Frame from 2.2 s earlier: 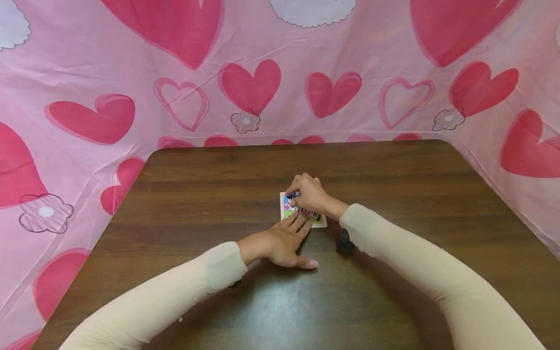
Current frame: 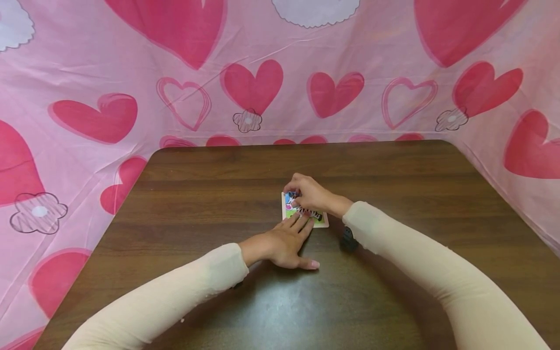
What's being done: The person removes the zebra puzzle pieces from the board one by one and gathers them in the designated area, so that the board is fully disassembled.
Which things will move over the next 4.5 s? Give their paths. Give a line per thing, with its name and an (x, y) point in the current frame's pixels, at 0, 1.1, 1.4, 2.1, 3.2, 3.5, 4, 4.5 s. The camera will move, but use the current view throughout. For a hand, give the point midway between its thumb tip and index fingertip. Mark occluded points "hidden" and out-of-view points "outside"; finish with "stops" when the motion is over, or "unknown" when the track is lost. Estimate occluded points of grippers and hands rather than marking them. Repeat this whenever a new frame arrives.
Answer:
blue corner puzzle piece with zebra ear: (291, 196) (324, 181) (339, 177) (352, 182) stops
right hand: (287, 200) (322, 182) (340, 178) (353, 182) (315, 181) (309, 181) (302, 185) (294, 199)

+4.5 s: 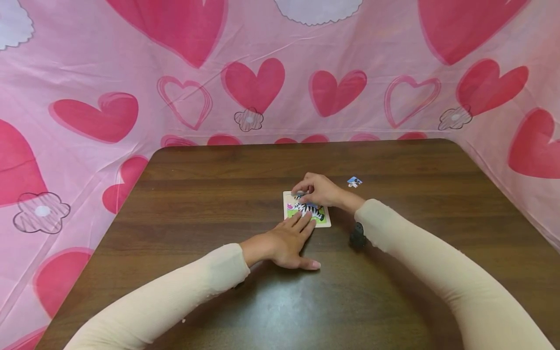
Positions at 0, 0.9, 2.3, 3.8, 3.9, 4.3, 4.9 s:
puzzle piece with zebra mane and tree: (301, 196) (303, 196) (303, 196) (324, 187) (327, 185) (355, 178) (376, 178)
right hand: (295, 199) (296, 201) (297, 201) (321, 190) (324, 189) (354, 179) (374, 179)

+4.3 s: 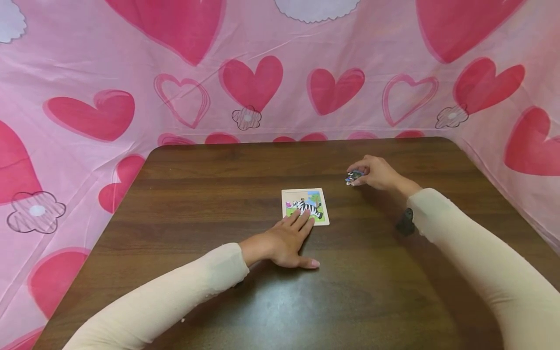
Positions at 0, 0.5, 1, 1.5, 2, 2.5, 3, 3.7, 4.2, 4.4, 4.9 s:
puzzle piece with zebra mane and tree: (353, 176) (374, 176) stops
blue and green corner puzzle piece: (314, 196) (314, 196) (314, 196) (314, 196) (314, 196) (314, 195) (314, 194) (321, 188) (341, 183) (352, 182) (387, 177)
right hand: (352, 178) (372, 177) (369, 176) (341, 178) (314, 194) (310, 200) (310, 201) (317, 194) (337, 186) (347, 184) (382, 178)

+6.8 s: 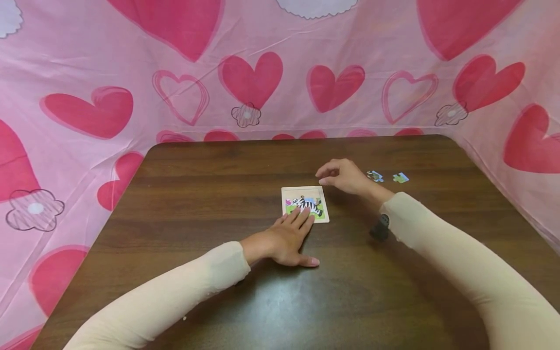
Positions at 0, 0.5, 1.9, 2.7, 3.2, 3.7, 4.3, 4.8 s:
right hand: (319, 179) (295, 194) (292, 203) stops

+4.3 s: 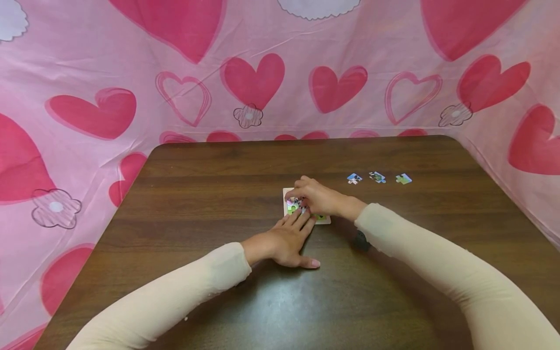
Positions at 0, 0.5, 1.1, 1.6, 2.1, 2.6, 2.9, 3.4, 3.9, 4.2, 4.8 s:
pink and green puzzle piece with zebra muzzle: (293, 204) (294, 204) (330, 189) (355, 195) (360, 196) hidden hidden hidden (362, 194) stops
right hand: (293, 203) (294, 201) (330, 188) (358, 194) (360, 193) (332, 187) (314, 193) (305, 201) stops

